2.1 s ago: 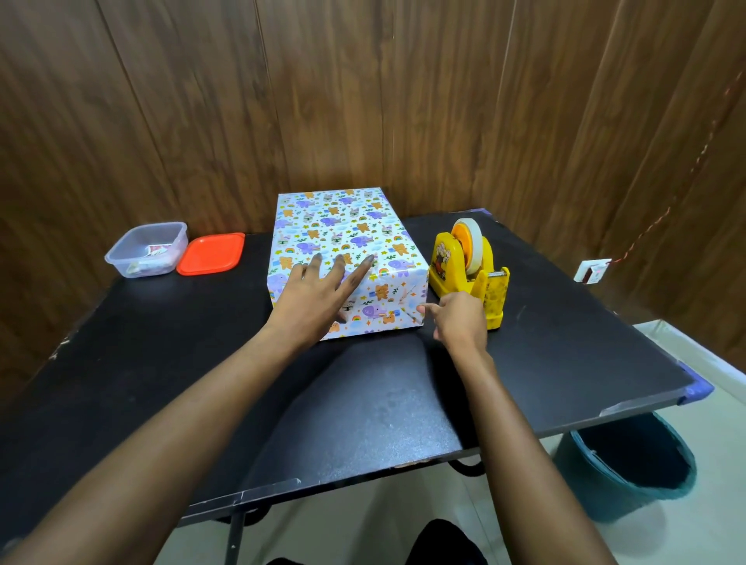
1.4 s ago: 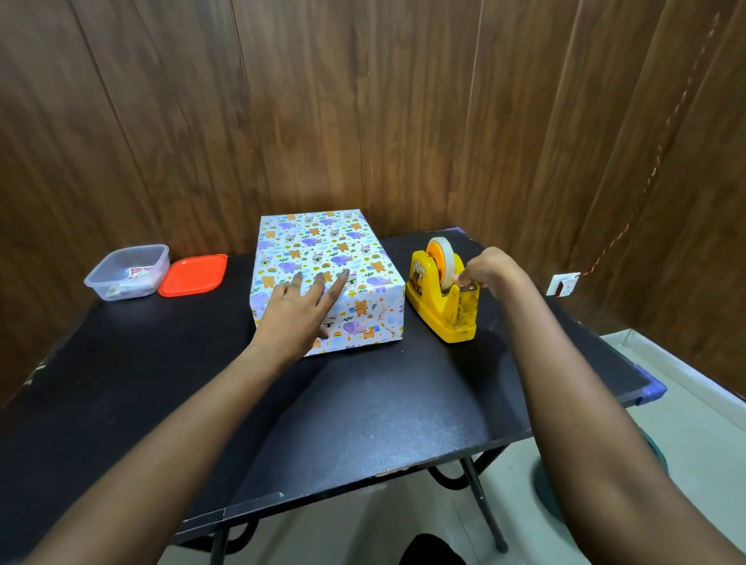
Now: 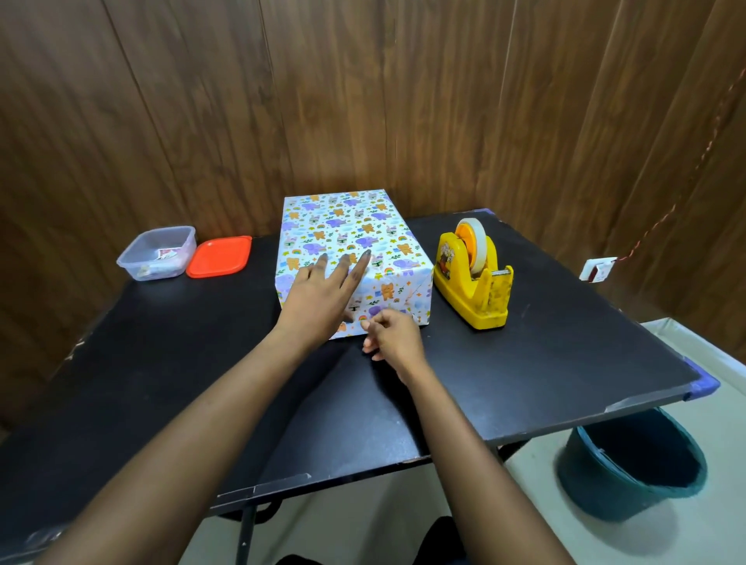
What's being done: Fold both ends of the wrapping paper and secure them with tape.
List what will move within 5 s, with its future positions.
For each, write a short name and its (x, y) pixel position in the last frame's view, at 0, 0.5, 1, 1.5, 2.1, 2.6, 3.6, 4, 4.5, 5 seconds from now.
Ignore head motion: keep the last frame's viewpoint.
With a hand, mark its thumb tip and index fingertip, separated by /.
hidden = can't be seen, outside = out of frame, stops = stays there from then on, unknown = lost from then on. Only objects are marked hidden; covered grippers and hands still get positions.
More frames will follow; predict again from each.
left hand: (345, 330)/(357, 254) (344, 328)/(354, 255) (343, 331)/(352, 258) (350, 316)/(356, 255) (351, 312)/(356, 253) (314, 318)/(323, 264) (312, 309)/(327, 264) (318, 310)/(326, 266) (308, 320)/(322, 275) (315, 333)/(320, 282)
right hand: (367, 321)/(368, 328) (362, 316)/(392, 316) (415, 284)/(416, 291) (485, 248)/(494, 254) (496, 272)/(502, 288) (493, 276)/(491, 283) (319, 317)/(319, 320) (324, 325)/(320, 325) (314, 322)/(327, 330) (323, 328)/(338, 340)

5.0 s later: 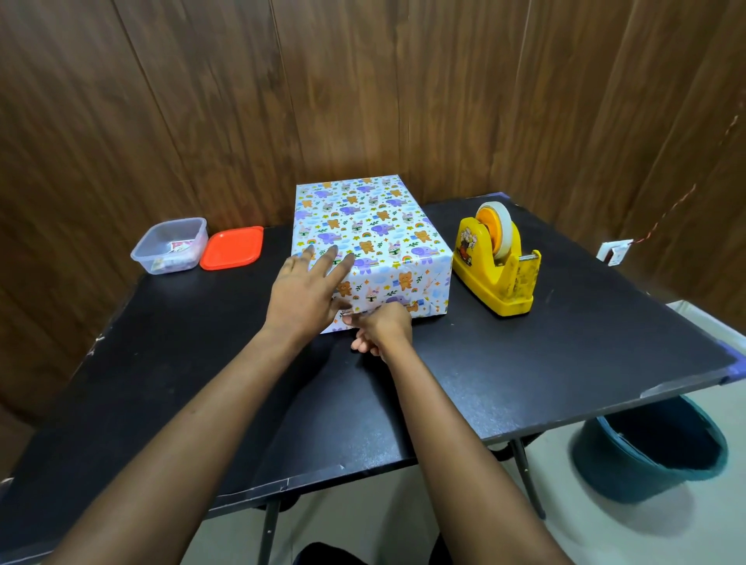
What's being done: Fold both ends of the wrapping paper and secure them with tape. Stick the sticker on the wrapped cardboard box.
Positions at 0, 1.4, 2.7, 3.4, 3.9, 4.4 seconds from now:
left hand: (336, 324)/(340, 271) (294, 286)/(339, 251) (315, 260)/(314, 244) (296, 240)/(299, 227) (129, 217)/(137, 211) (125, 237)/(132, 232)
right hand: (343, 318)/(358, 330) (416, 300)/(419, 310) (432, 236)/(433, 238) (412, 204)/(414, 195) (227, 211)/(211, 212) (168, 245)/(175, 250)

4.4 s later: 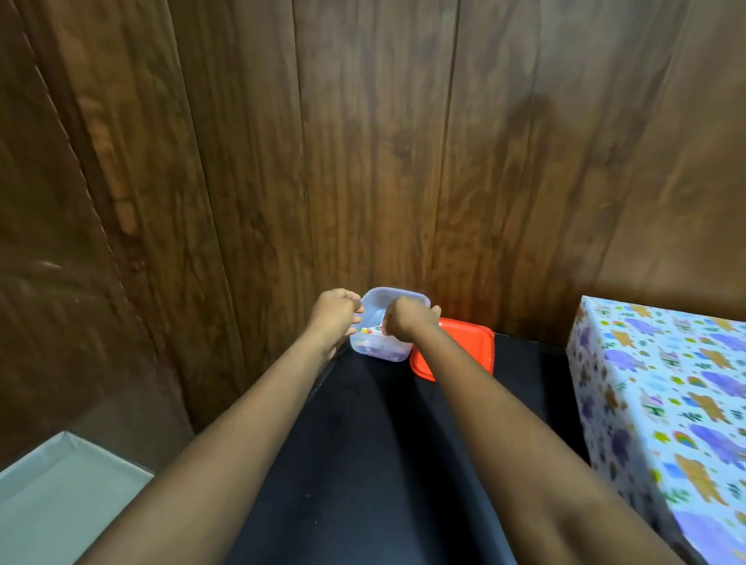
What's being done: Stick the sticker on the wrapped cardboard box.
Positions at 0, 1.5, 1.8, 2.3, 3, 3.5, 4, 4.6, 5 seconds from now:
clear plastic container: (385, 324) (414, 387) stops
pink gift sticker: hidden (658, 459) outside outside outside outside outside outside outside
left hand: (352, 304)/(361, 301) (547, 410)/(577, 429) (716, 524)/outside outside outside outside outside outside outside
right hand: (384, 321)/(387, 326) (625, 443)/(646, 441) outside unknown

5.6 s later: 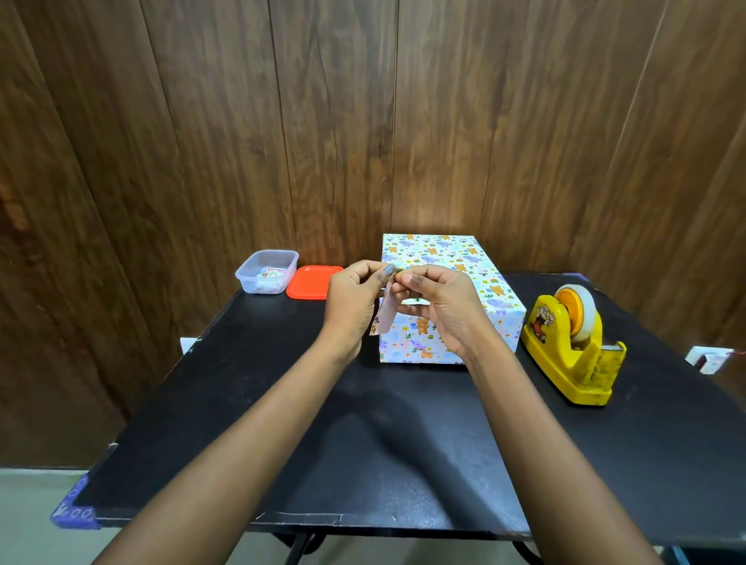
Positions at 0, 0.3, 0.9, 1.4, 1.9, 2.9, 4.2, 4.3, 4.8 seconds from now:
pink gift sticker: (386, 305) (386, 305) (383, 308) (395, 287) (356, 295) (392, 298) (434, 299) (446, 302) (469, 273)
white sticker backing paper: hidden hidden hidden hidden (356, 301) hidden hidden hidden (294, 383)
left hand: (389, 267)/(399, 271) (386, 274)/(400, 270) (389, 273)/(399, 273) (386, 273)/(391, 279) (350, 268)/(355, 274) (376, 299)/(387, 303) (407, 284)/(415, 283) (431, 278)/(441, 276) (445, 284)/(444, 285)
right hand: (402, 277)/(394, 282) (398, 271)/(397, 282) (400, 279)/(395, 283) (398, 282)/(393, 286) (374, 285)/(369, 285) (405, 299)/(400, 300) (456, 292)/(469, 268) (448, 288)/(453, 260) (485, 268)/(487, 272)

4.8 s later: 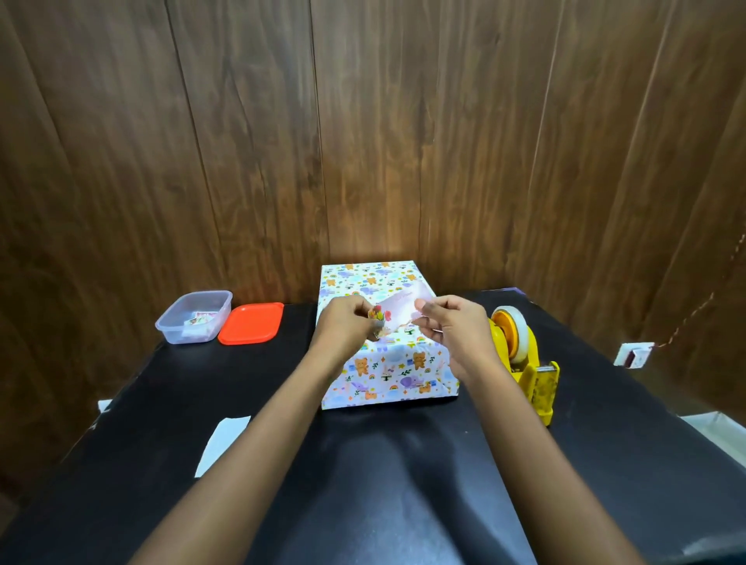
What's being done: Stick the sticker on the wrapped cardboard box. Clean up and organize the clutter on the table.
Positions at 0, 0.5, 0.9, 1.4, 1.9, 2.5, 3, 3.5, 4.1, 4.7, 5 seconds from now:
pink gift sticker: (399, 311) (400, 269) (397, 260) (396, 268) stops
left hand: (379, 321)/(377, 323) (374, 271)/(369, 265) (378, 261)/(380, 253) (378, 262)/(382, 256) (388, 273)/(392, 277) (381, 272)/(388, 265) (384, 273)/(383, 267) (347, 263)/(357, 266) (197, 318)/(217, 319) (228, 348)/(232, 333) (227, 341)/(234, 331)
right hand: (417, 301)/(419, 306) (417, 281)/(421, 281) (417, 268)/(414, 267) (414, 271)/(408, 271) (396, 267)/(395, 269) (394, 279)/(404, 269) (404, 278)/(405, 273) (412, 258)/(408, 272) (289, 309)/(273, 310) (272, 329)/(273, 331) (262, 323)/(259, 319)

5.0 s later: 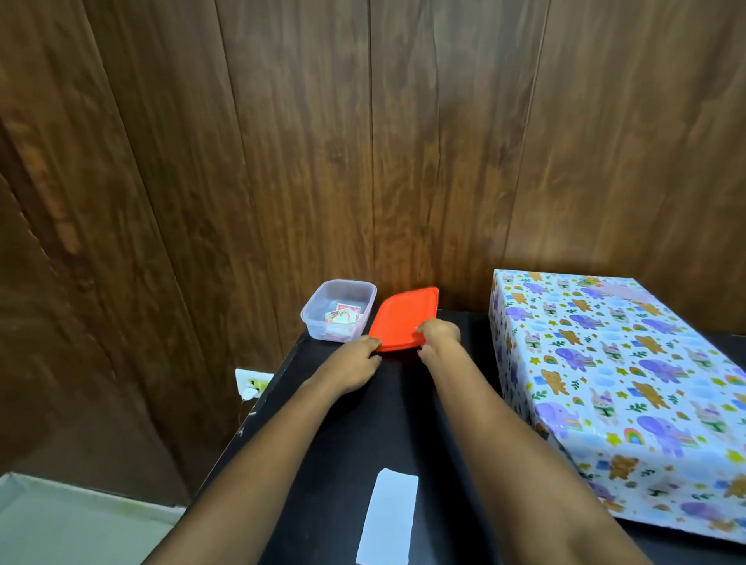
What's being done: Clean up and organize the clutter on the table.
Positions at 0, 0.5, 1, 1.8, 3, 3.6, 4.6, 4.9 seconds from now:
clear plastic container: (339, 310) (363, 344) (356, 366) (366, 357) (415, 373) (383, 370) (349, 333) (348, 329)
orange plastic lid: (403, 319) (388, 284) (362, 335) (364, 325) (418, 368) (383, 363) (351, 307) (350, 304)
left hand: (378, 353)/(384, 339) (378, 355)/(384, 346) (332, 341)/(341, 338) (346, 314)/(333, 310) (410, 352)/(402, 311) (366, 350)/(361, 329) (333, 316)/(321, 308) (334, 318)/(327, 302)
right hand: (416, 334)/(412, 327) (407, 297)/(407, 294) (338, 358)/(349, 359) (409, 341)/(398, 346) (393, 243)/(408, 293) (419, 275)/(425, 314) (354, 333)/(376, 307) (351, 328)/(372, 302)

